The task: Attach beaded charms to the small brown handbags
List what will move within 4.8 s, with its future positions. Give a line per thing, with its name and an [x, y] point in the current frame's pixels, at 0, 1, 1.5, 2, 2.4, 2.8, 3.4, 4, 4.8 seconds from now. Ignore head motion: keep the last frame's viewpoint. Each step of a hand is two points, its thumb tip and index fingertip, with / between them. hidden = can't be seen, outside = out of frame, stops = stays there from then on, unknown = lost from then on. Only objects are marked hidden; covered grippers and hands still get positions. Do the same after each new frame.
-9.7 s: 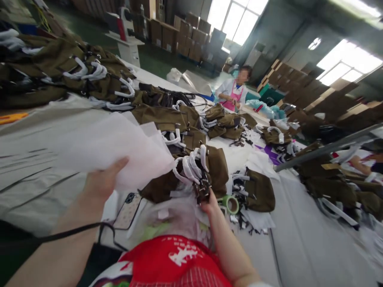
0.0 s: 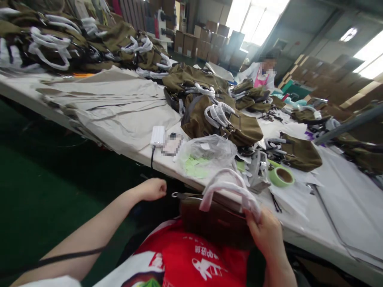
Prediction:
small brown handbag with white-wrapped handles: [215, 219] [190, 211] [177, 207] [173, 218] [170, 214] [178, 209] [177, 210] [173, 208] [174, 208]

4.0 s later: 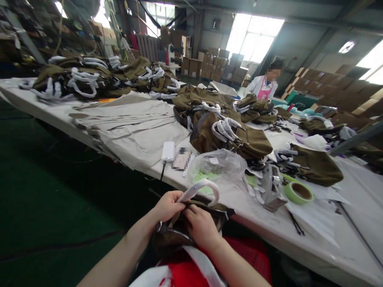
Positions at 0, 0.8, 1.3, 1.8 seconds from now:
right hand: [189, 219]/[183, 214] [184, 227]/[182, 225] [212, 179]/[211, 176] [214, 172]/[210, 172]

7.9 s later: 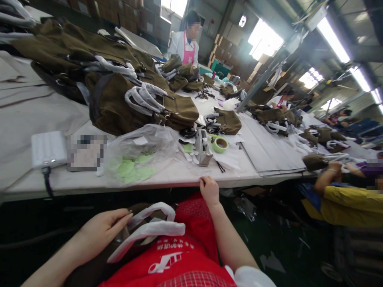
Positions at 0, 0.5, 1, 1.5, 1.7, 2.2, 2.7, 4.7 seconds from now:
small brown handbag with white-wrapped handles: [123, 243] [121, 244] [120, 244] [111, 251] [103, 255] [107, 248] [90, 265] hidden
thin string loop: hidden hidden [239, 175] [147, 198] [138, 194] [118, 218] [109, 233] hidden
right hand: [202, 181]/[200, 180] [202, 179]/[200, 181] [239, 173]/[240, 174] [158, 189]/[160, 188] [158, 177]/[158, 173] [120, 219]/[117, 219] [117, 229]/[119, 241] [114, 237]/[105, 235]

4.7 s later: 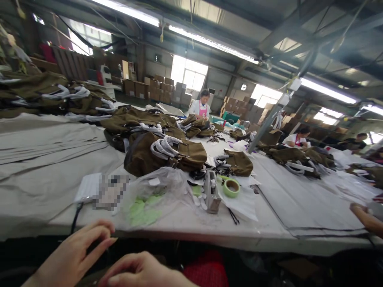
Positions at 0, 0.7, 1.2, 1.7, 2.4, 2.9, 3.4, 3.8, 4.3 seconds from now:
small brown handbag with white-wrapped handles: hidden [180, 264] [128, 278] outside [135, 273] [123, 266] [119, 270] stops
thin string loop: hidden hidden [145, 245] [131, 252] [158, 243] [146, 234] [144, 236] stops
coiled black strap with metal clasp: hidden hidden [190, 177] [147, 204] [144, 205] [134, 212] stops
right hand: outside/[99, 286] [144, 252]/[137, 266] [143, 253]/[139, 266] [128, 266]/[124, 281] [161, 242]/[157, 250] [145, 242]/[142, 254] [142, 242]/[140, 254] [143, 242]/[140, 254] [141, 240]/[139, 251]

